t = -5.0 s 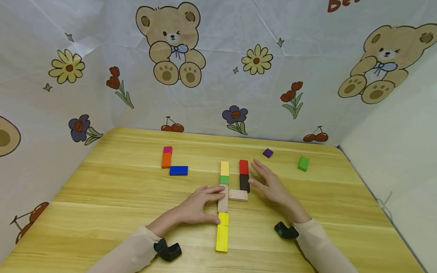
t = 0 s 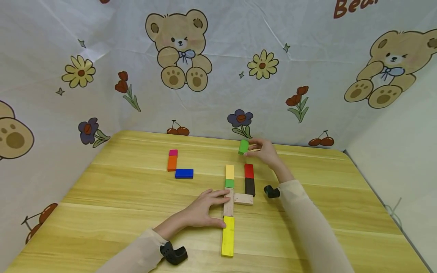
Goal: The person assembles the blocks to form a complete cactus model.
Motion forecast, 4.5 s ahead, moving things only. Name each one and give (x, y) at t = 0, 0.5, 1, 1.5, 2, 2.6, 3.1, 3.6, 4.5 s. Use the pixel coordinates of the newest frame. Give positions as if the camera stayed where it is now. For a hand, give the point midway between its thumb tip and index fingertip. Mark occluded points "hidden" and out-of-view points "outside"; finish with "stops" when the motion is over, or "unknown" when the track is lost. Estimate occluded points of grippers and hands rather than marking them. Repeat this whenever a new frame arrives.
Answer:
green rectangular block: (244, 147) (234, 152) (232, 155) stops
right hand: (249, 148) (239, 151) (236, 156) (236, 158) (235, 159) (236, 159) (252, 149) (280, 149) (277, 157)

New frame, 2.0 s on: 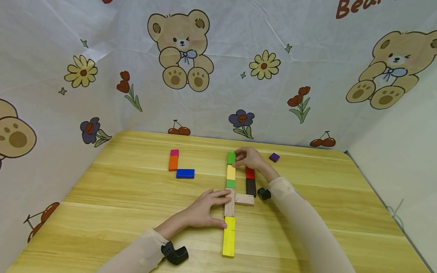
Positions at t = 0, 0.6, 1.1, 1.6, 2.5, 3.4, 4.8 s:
small purple block: (274, 157) (274, 157) (274, 157) (274, 157) (273, 156) (266, 145) (235, 145)
right hand: (236, 159) (237, 159) (253, 150) (281, 150) (279, 157) (271, 145) (239, 145)

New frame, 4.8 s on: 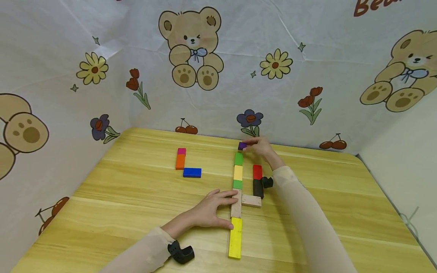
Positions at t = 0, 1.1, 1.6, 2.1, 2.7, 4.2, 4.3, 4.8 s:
right hand: (247, 145) (246, 150) (246, 150) (249, 146) (263, 154) (259, 188) unknown

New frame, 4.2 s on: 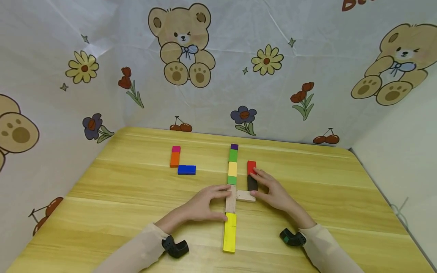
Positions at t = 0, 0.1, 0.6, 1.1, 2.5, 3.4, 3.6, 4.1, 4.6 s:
blue rectangular block: (187, 170) (187, 170) (187, 170) (187, 170) (187, 169) (215, 167) (216, 167) (217, 169) (218, 170)
left hand: (232, 204) (228, 196) (186, 164) (182, 169) (184, 169) (212, 166) (214, 167) stops

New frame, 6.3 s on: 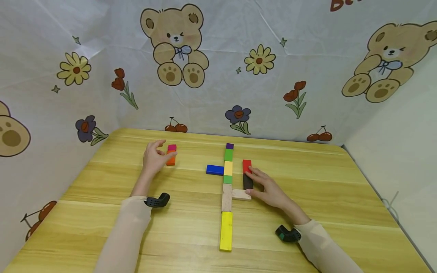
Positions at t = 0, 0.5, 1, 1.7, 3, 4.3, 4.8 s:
orange rectangular block: (171, 159) (172, 157) (173, 158) (173, 158) (202, 150) (209, 158) (209, 158)
left hand: (173, 146) (174, 154) (173, 158) (172, 158) (201, 150) (209, 158) (209, 158)

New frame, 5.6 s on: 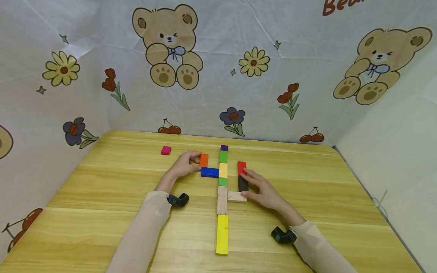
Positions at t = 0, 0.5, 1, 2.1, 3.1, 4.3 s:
small pink block: (166, 150) (166, 150) (166, 150) (169, 152) (193, 141) (205, 150)
left hand: (204, 160) (184, 143) (167, 146) (168, 151) (192, 140) (206, 149)

